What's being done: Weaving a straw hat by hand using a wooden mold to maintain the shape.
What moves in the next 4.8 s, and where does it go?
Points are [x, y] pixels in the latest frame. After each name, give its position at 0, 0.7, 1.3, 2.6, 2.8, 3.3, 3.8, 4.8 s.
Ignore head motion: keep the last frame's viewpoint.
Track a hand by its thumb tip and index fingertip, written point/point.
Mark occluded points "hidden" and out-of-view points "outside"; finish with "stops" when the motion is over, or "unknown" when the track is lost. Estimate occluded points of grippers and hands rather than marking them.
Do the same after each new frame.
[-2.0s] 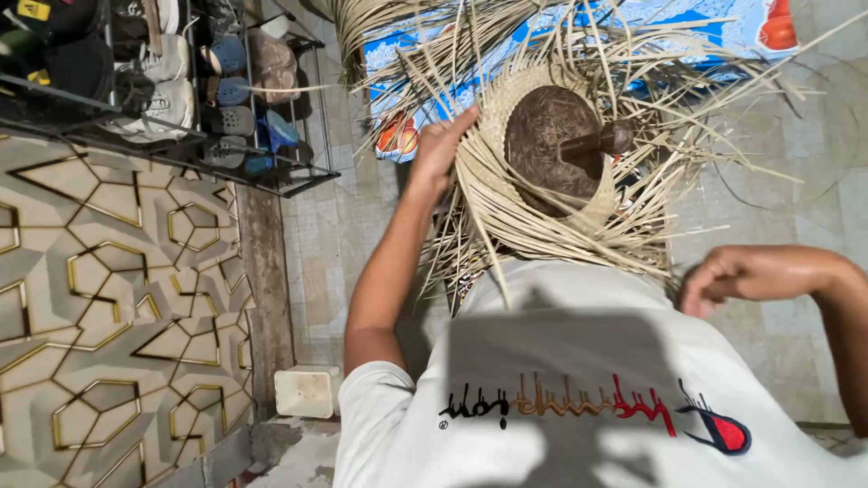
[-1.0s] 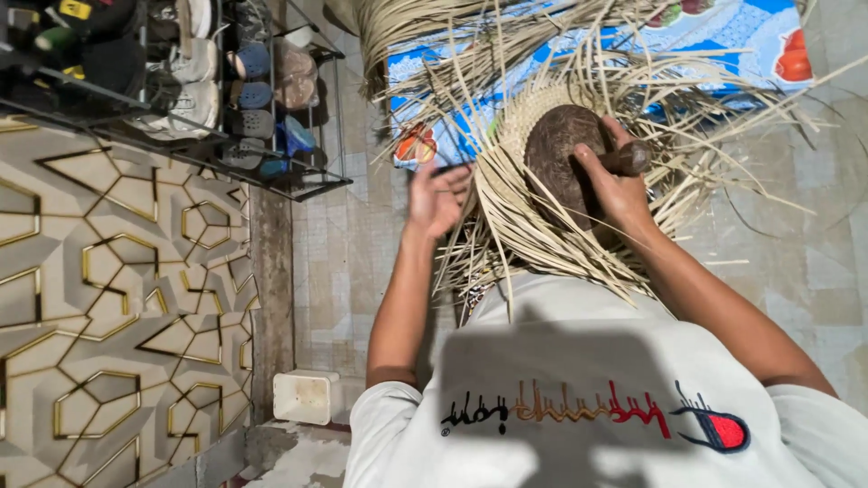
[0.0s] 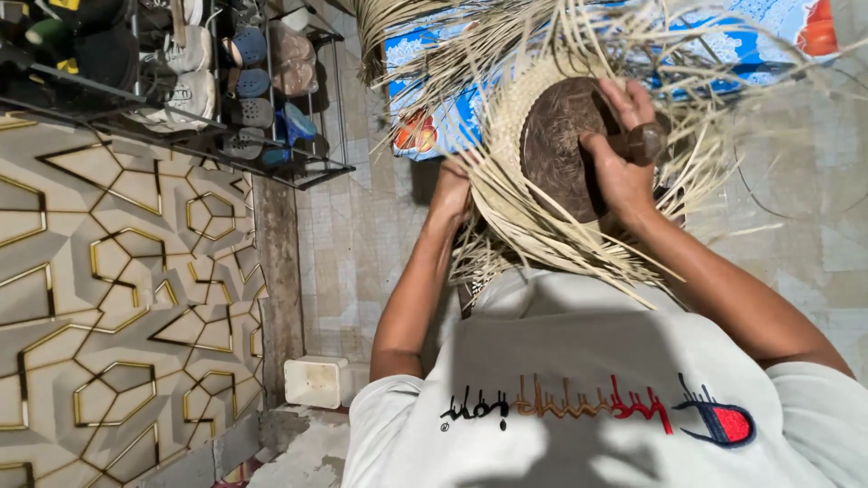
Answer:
partly woven straw hat: [564, 156] [560, 157] [557, 161] [550, 157] [555, 159] [558, 165] [571, 166] [566, 174]
round wooden mold with handle: [576, 149] [572, 153] [567, 155] [555, 148] [557, 153] [559, 160] [584, 159] [566, 164]
single long straw strip: hidden hidden hidden hidden hidden [314, 193] [457, 165] [776, 102]
left hand: [483, 166]/[486, 162] [484, 185]/[487, 169] [484, 178]/[486, 172] [476, 162]/[484, 154] [477, 159]/[482, 144] [311, 179]/[306, 174] [692, 104]/[649, 163] [641, 120]/[609, 167]
right hand: [583, 140]/[604, 81] [578, 135]/[615, 79] [570, 138]/[580, 109] [703, 133]/[674, 136] [685, 86]/[644, 103] [639, 86]/[609, 129] [632, 112]/[642, 136] [722, 88]/[686, 116]

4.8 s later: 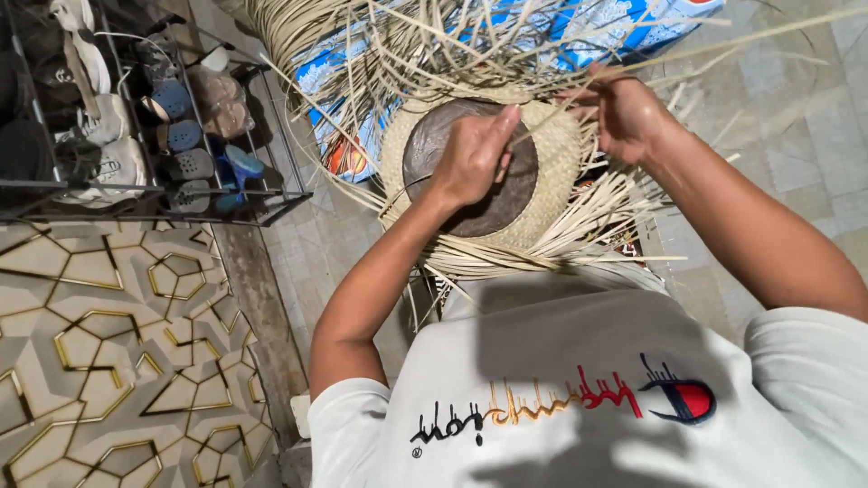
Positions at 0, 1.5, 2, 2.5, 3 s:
partly woven straw hat: [477, 174] [480, 167] [479, 172] [476, 192] [464, 186]
single long straw strip: [637, 68] [596, 103] [531, 174] [527, 163] hidden
left hand: [510, 117]/[503, 164] [344, 204]/[354, 204] [401, 210]/[409, 198] [393, 212]/[391, 199] [381, 193]/[395, 200]
right hand: [598, 60]/[572, 94] [664, 117]/[658, 104] [543, 162]/[531, 151] [568, 138]/[562, 132] [472, 160]/[419, 138]

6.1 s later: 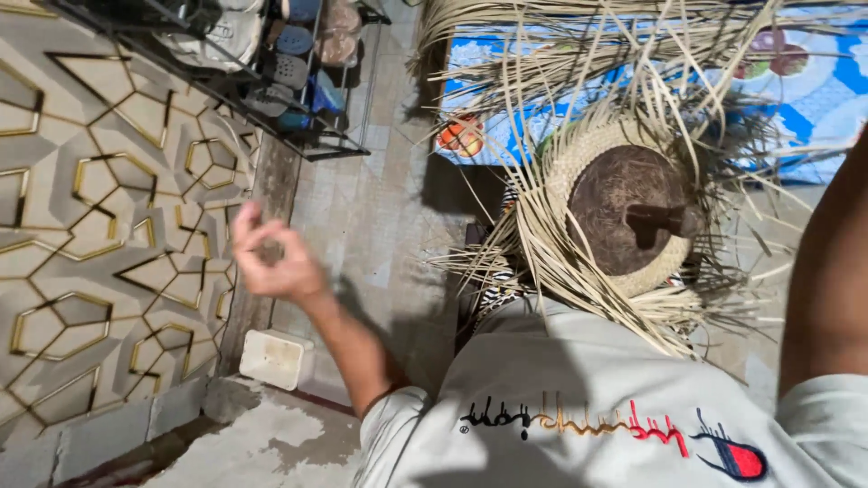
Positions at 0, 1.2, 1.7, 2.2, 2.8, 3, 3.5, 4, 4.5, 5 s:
single long straw strip: hidden [658, 270] [650, 285] [768, 364] [639, 246] [640, 255] [637, 267] [641, 281] [616, 294] [613, 183]
left hand: [278, 226]/[279, 225] [642, 271]/[657, 263] [524, 134]/[534, 127] [355, 119]/[356, 110] [627, 252]/[636, 239] [631, 252]/[635, 248] [486, 156]/[495, 150] [308, 137]/[312, 133] [575, 279]/[575, 294] [494, 190]/[495, 193]
right hand: [801, 77]/[844, 10] [665, 289]/[669, 287] [716, 356]/[717, 360] outside [645, 244]/[652, 248] [649, 257]/[652, 261] [702, 319]/[711, 319] [796, 341]/[810, 342] [650, 290]/[669, 300] [797, 143]/[806, 123]

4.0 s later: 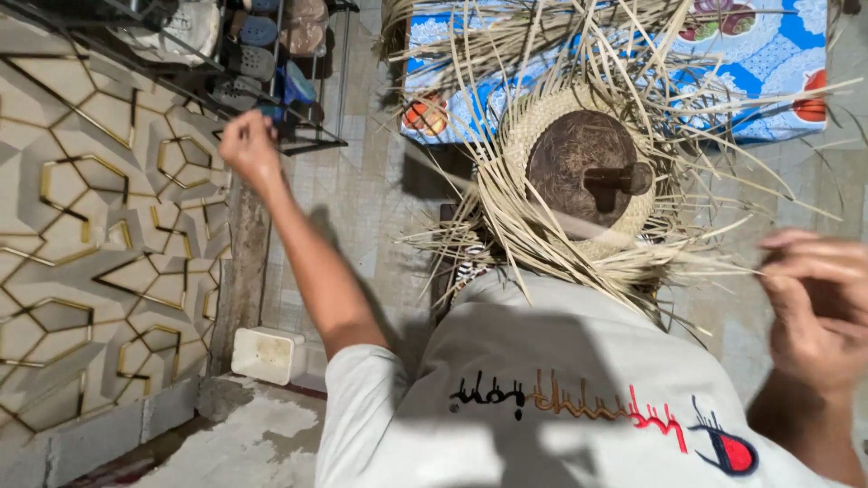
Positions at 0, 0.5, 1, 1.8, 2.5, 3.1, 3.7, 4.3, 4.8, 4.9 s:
single long straw strip: [597, 233] [568, 244] [569, 141] [558, 149] [542, 143] [548, 144] [528, 145] hidden hidden hidden
left hand: [263, 119]/[266, 115] [527, 233]/[530, 249] [452, 159]/[455, 161] [464, 169]/[467, 157] [478, 168]/[480, 164] [482, 174]/[481, 167] [487, 164]/[489, 162] stops
right hand: [743, 275]/[755, 274] [601, 238]/[619, 245] [743, 86]/[749, 63] [528, 153]/[531, 147] [534, 145]/[531, 137] [546, 159]/[538, 150] [551, 172]/[541, 129] [530, 201]/[504, 159] [494, 172]/[495, 170] [495, 157]/[499, 156]

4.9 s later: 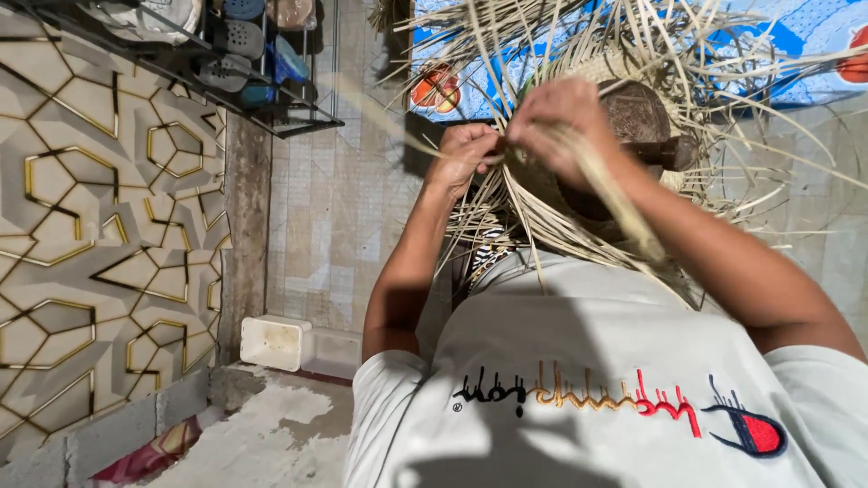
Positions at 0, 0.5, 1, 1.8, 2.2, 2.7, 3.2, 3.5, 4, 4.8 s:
left hand: [503, 139]/[503, 146] [502, 138]/[502, 145] [501, 146]/[501, 143] [502, 145]/[512, 144] [499, 145]/[513, 140] [506, 141]/[511, 138] [505, 141]/[510, 142] [510, 136]/[511, 137] [509, 138]/[515, 139] [513, 133]/[511, 128]
right hand: [514, 133]/[518, 131] [514, 146]/[509, 133] [507, 134]/[518, 128] [517, 126]/[527, 133] [525, 143]/[519, 141] [513, 134]/[517, 124] [528, 114]/[521, 118] [515, 122]/[525, 118] [544, 149]/[541, 147] [525, 113]/[529, 106]

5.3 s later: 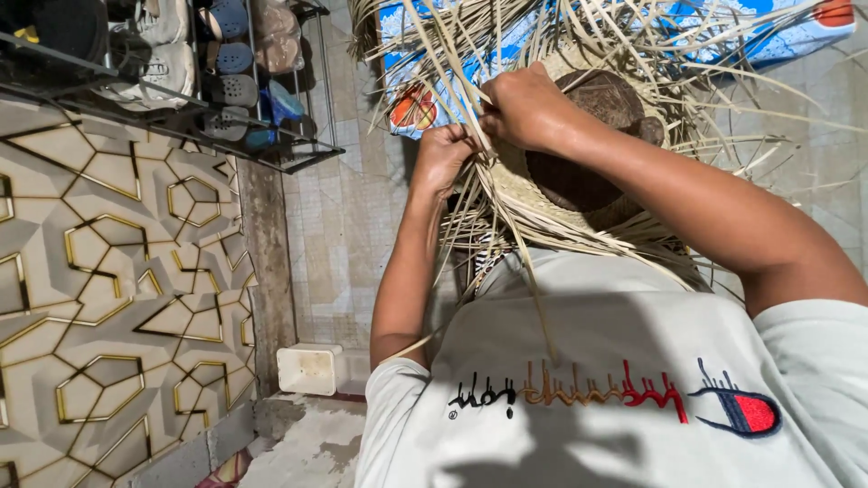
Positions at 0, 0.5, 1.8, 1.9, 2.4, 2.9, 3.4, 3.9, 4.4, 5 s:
left hand: [479, 142]/[477, 142] [487, 136]/[479, 147] [484, 130]/[481, 127] [480, 122]/[478, 123] [485, 132]/[483, 146] [491, 129]/[472, 161] [494, 149]/[494, 149] [493, 153]/[477, 141] [493, 149]/[485, 150] [478, 138]/[463, 155]
right hand: [484, 128]/[500, 125] [514, 150]/[503, 131] [462, 203]/[459, 198] [462, 265]/[453, 259] [538, 128]/[535, 127] [526, 133]/[526, 121] [539, 260]/[543, 270] [500, 138]/[484, 134] [488, 144]/[501, 142] [419, 214]/[411, 204]

